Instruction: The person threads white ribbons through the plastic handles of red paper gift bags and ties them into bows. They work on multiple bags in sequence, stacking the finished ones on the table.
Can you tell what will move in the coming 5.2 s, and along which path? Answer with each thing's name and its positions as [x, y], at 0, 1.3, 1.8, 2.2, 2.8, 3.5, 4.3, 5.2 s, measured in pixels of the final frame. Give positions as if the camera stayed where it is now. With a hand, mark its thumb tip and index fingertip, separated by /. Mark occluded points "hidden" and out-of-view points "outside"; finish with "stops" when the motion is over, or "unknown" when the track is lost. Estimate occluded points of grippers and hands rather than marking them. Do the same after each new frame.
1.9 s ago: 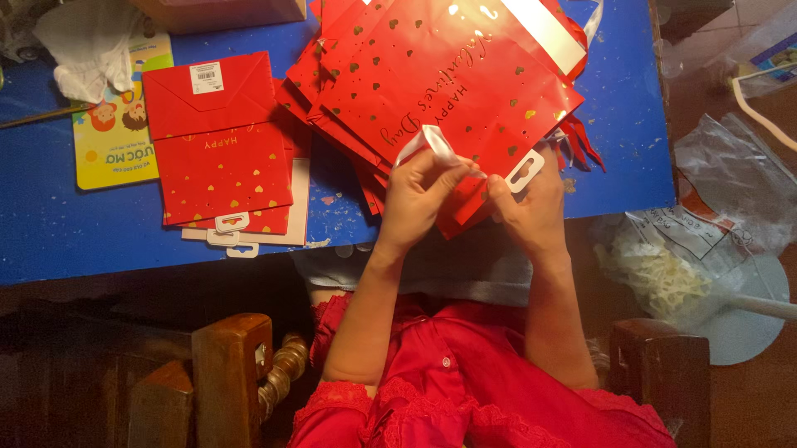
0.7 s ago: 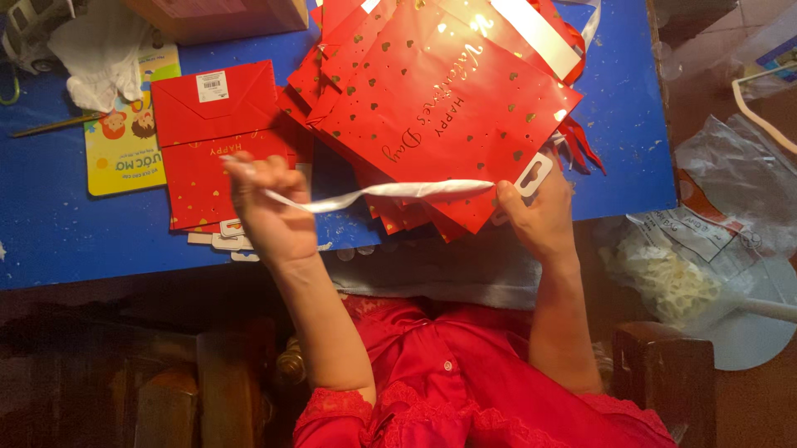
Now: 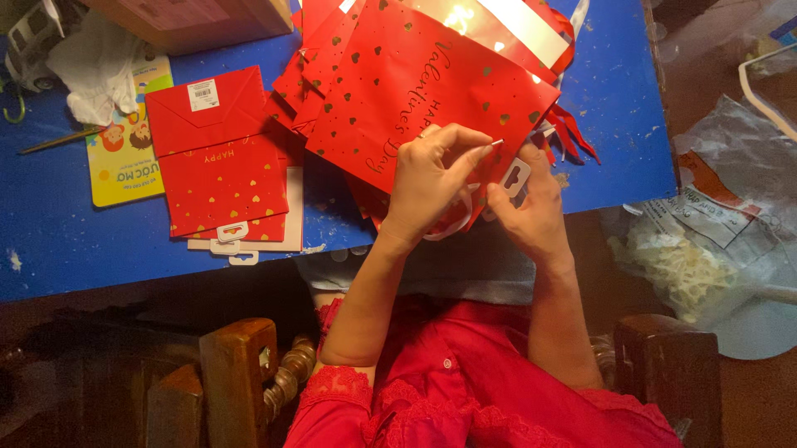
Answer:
red Valentine's gift bag with gold hearts: [430, 112] [422, 144] [428, 145] stops
white ribbon: [458, 221] [453, 245] [431, 242] [434, 240] [438, 231] [457, 210] [467, 203] [479, 187]
left hand: [485, 148]/[486, 139] [479, 165]/[486, 146] [462, 160]/[472, 148] [470, 162]/[478, 152] [469, 166]/[476, 150] [469, 168]/[475, 147] [474, 179]/[480, 155] [481, 199]/[487, 158]
right hand: [492, 188]/[508, 143] [506, 154]/[497, 151] [505, 161]/[507, 147] [546, 143]/[536, 142] [515, 159]/[512, 151] [517, 157]/[514, 153] [542, 142]/[538, 141] [520, 165]/[529, 134]

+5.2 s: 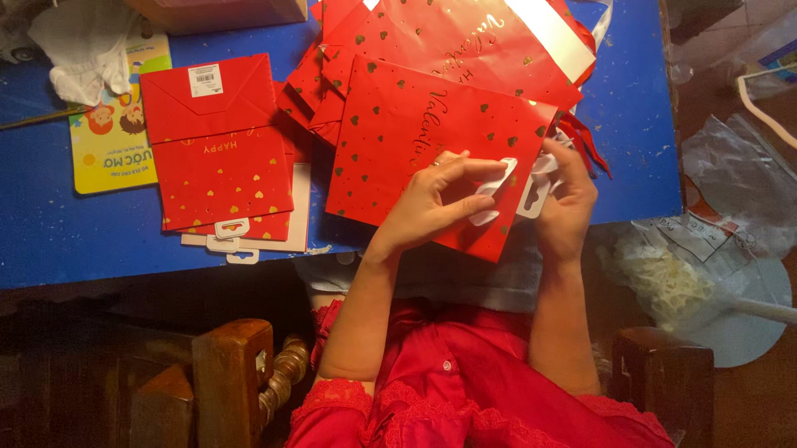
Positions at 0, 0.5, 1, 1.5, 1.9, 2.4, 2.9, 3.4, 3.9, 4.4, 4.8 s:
red Valentine's gift bag with gold hearts: [440, 152] [441, 153] [439, 153] [437, 150] [438, 122] [456, 152] [439, 145] [506, 189] [448, 170] [413, 181] [454, 86]
white ribbon: [488, 194] [496, 189] [500, 182] [502, 181] [490, 184] [461, 190] [431, 187] [540, 238] [463, 197] [524, 188] hidden
left hand: [492, 207]/[500, 167] [484, 196]/[496, 157] [505, 221]/[500, 150] [486, 215]/[483, 164] [477, 233]/[471, 222] [426, 221]/[418, 221] [393, 213]/[387, 220] [495, 270]/[513, 258] [422, 219]/[432, 208] [434, 295]/[419, 301] [494, 221]/[470, 173]
right hand: [529, 174]/[541, 145] [533, 170]/[538, 161] [541, 159]/[547, 143] [583, 166]/[578, 160] [491, 209]/[497, 201] [483, 228]/[483, 217] [528, 265]/[520, 261] [475, 251]/[468, 224] [563, 310]/[638, 245] [555, 213]/[554, 182] [519, 185]/[529, 154]

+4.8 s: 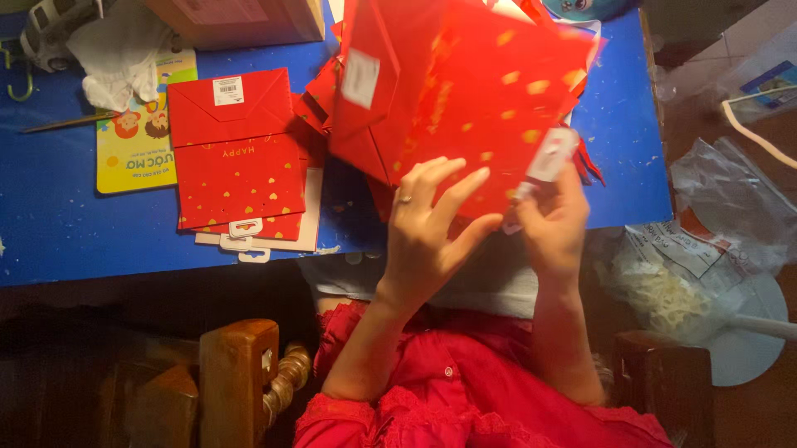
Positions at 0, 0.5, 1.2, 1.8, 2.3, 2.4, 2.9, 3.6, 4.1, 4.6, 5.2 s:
red Valentine's gift bag with gold hearts: [458, 100] [430, 124] [434, 105] stops
white ribbon: [598, 47] [598, 47] [580, 122] [521, 185] [548, 169] [563, 181] [517, 169] [482, 175] [482, 183] [461, 158] [468, 161]
left hand: [497, 222]/[474, 175] [494, 194]/[484, 149] [502, 193]/[489, 146] [491, 204]/[491, 200] [500, 205]/[487, 175] [496, 201]/[477, 158] [483, 194]/[464, 161] [460, 182]/[460, 159] [473, 168]/[468, 163] [445, 147]/[443, 148] [473, 170]/[470, 164]
right hand: [520, 192]/[528, 162] [595, 131]/[590, 120] [582, 129]/[587, 131] [530, 193]/[552, 177] [573, 222]/[578, 215] [613, 213]/[611, 209] [502, 183]/[508, 174] [486, 173]/[491, 167] [490, 177]/[488, 159] [489, 170]/[491, 168] [482, 173]/[488, 155]

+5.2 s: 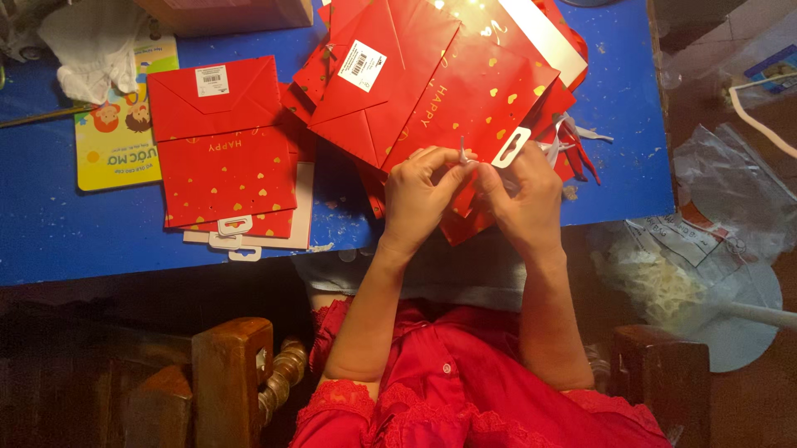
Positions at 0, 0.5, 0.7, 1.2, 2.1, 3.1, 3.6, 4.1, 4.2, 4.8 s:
red Valentine's gift bag with gold hearts: [431, 97] [430, 99] [431, 99] [430, 101] [431, 101] [430, 97] [426, 115] stops
white ribbon: [464, 156] [432, 142] [440, 150] [430, 141] [414, 150] [377, 165] [387, 186] [438, 200] [427, 204] [433, 201]
left hand: [469, 163]/[466, 156] [448, 151]/[453, 138] [474, 170]/[472, 156] [444, 145]/[449, 142] [436, 148]/[448, 151] [304, 161]/[312, 151] [226, 167]/[228, 139] [488, 133]/[493, 117] [485, 135]/[488, 121] [476, 133]/[477, 137]
right hand: [479, 167]/[485, 147] [488, 165]/[488, 149] [487, 167]/[488, 152] [487, 166]/[485, 150] [489, 168]/[488, 152] [491, 168]/[489, 153] [497, 176]/[495, 155] [496, 173]/[523, 115] [497, 172]/[522, 113] [494, 177]/[503, 118]

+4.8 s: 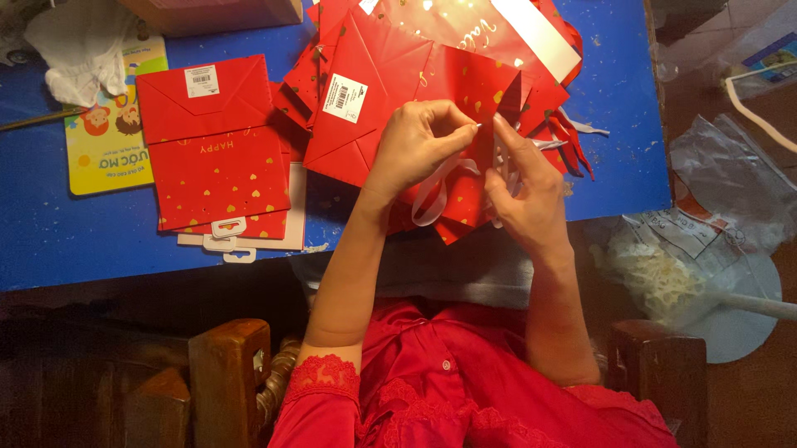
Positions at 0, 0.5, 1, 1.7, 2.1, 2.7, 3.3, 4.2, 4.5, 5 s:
red Valentine's gift bag with gold hearts: [413, 115] [415, 118] [421, 118] [423, 120] [421, 123] stops
white ribbon: [428, 199] [418, 199] [420, 195] [431, 184] [430, 180] [428, 166] [436, 151] [438, 149] [438, 149] [448, 147]
left hand: [471, 130]/[471, 134] [469, 123]/[466, 129] [465, 128]/[469, 111] [460, 124]/[467, 109] [457, 121]/[464, 106] [452, 121]/[459, 109] stops
right hand: [489, 174]/[497, 114] [504, 128]/[490, 109] [509, 120]/[507, 119] [503, 117]/[507, 116] [488, 132]/[494, 118] [493, 131]/[500, 108] [511, 123]/[515, 108] [493, 124]/[498, 118] [491, 131]/[500, 130] [496, 125]/[498, 123]

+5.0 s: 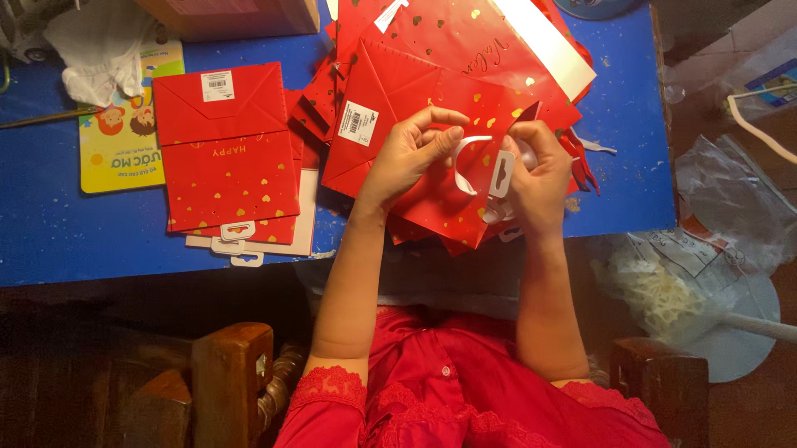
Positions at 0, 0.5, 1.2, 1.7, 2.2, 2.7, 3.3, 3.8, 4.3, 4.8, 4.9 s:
red Valentine's gift bag with gold hearts: [430, 139] [430, 140] [430, 140] [429, 138] [421, 135] [446, 129] [498, 111] [473, 109] [471, 101] [477, 98] [477, 98]
white ribbon: [457, 159] [476, 162] [487, 167] [488, 168] [477, 152] [480, 168] [536, 205] [492, 156] [513, 167] stops
left hand: [458, 133]/[465, 122] [460, 134]/[469, 127] [464, 143]/[470, 132] [499, 213]/[486, 132] [465, 191]/[468, 163] [467, 223]/[471, 190] [508, 232]/[538, 233] [480, 205]/[482, 182] [422, 163]/[416, 143] [317, 189]/[267, 171] [315, 190]/[270, 171]
right hand: [505, 140]/[507, 138] [510, 135]/[514, 128] [514, 136]/[520, 138] [509, 138]/[510, 140] [493, 160]/[494, 167] [492, 187]/[497, 169] [481, 184]/[482, 176] [492, 213]/[484, 221] [506, 191]/[491, 178] [398, 235]/[381, 228] [393, 237]/[378, 229]

